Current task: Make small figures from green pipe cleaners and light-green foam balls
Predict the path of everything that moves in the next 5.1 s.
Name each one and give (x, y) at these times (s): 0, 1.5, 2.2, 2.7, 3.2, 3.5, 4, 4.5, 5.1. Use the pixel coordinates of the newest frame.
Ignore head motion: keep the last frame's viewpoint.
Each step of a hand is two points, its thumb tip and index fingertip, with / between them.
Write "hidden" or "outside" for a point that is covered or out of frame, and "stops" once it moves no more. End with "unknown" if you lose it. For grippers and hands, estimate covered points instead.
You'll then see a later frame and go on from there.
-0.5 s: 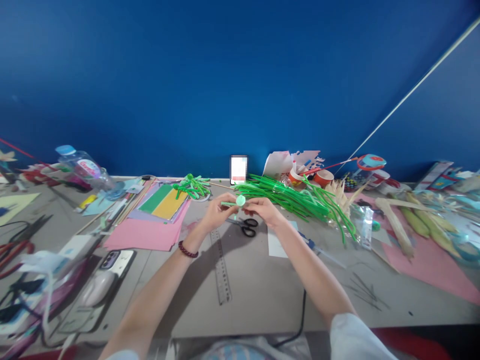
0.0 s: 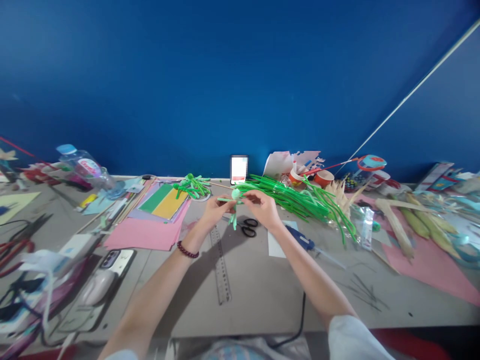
left hand: (237, 202)/(235, 204) (232, 199)/(233, 200) (236, 202)/(236, 202) (238, 204)/(238, 204) (242, 207)/(240, 199) (242, 207)/(240, 200) (243, 208)/(238, 198) (241, 209)/(241, 203) (240, 212)/(242, 213)
right hand: (243, 201)/(242, 200) (302, 273)/(297, 261) (275, 235)/(271, 228) (242, 207)/(241, 205) (244, 208)/(243, 208) stops

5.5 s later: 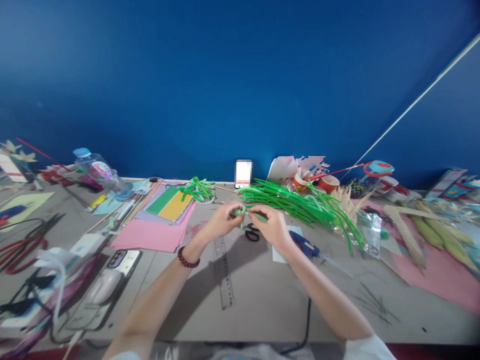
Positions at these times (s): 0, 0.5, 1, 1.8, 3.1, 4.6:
left hand: (245, 214)/(246, 216) (246, 214)/(247, 216) (246, 214)/(248, 215) (244, 210)/(245, 202) (241, 208)/(246, 200) (244, 214)/(248, 212)

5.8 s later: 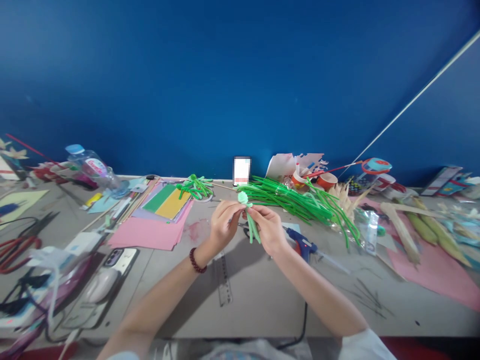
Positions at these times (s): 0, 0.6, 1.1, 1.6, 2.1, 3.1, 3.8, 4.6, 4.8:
left hand: (240, 211)/(246, 209) (241, 209)/(235, 200) (243, 207)/(243, 205) (245, 205)/(245, 209) (240, 202)/(241, 199) (241, 203)/(242, 203) (245, 208)/(241, 197) (244, 209)/(245, 206) (242, 210)/(247, 206)

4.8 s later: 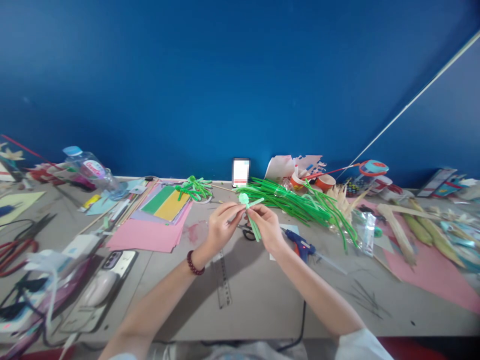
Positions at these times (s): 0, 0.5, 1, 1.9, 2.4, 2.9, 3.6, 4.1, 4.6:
left hand: (242, 213)/(246, 208) (239, 210)/(240, 203) (242, 210)/(244, 198) (244, 213)/(245, 203) (244, 211)/(244, 204) (243, 208)/(242, 202) (240, 208)/(242, 209) stops
right hand: (248, 210)/(250, 211) (249, 211)/(250, 212) (250, 210)/(246, 215) (250, 212)/(245, 220) (250, 213)/(247, 221) (249, 212)/(247, 221) (247, 210)/(246, 212) stops

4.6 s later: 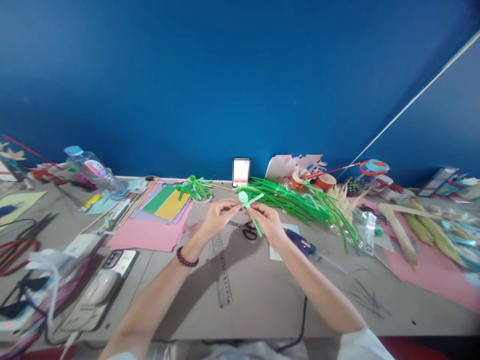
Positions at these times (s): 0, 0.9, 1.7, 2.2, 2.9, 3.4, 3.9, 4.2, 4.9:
left hand: (240, 208)/(243, 210) (244, 212)/(245, 215) (245, 213)/(247, 219) (246, 213)/(248, 220) (245, 214)/(244, 220) (244, 211)/(245, 217) (246, 211)/(246, 215) (243, 210)/(242, 214) (245, 212)/(246, 208)

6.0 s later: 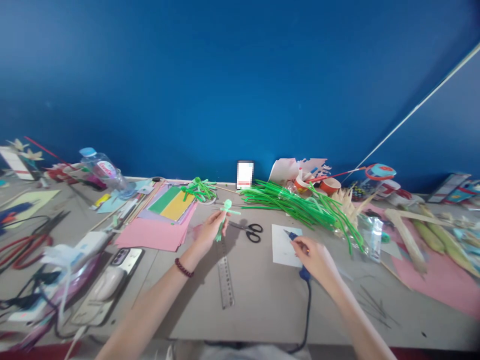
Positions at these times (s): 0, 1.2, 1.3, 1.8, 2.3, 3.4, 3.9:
light-green pipe cleaner figure with round head: (226, 212) (227, 221) stops
long light-green pipe cleaner: hidden hidden hidden (264, 198) (297, 138) hidden hidden
left hand: (227, 212)/(230, 217) (228, 221)/(232, 225) stops
right hand: (293, 243)/(293, 247) (249, 189)/(244, 187) (247, 192)/(242, 190) (260, 196)/(255, 198) (314, 131)/(314, 131) (310, 256)/(320, 270) (303, 259)/(315, 280)

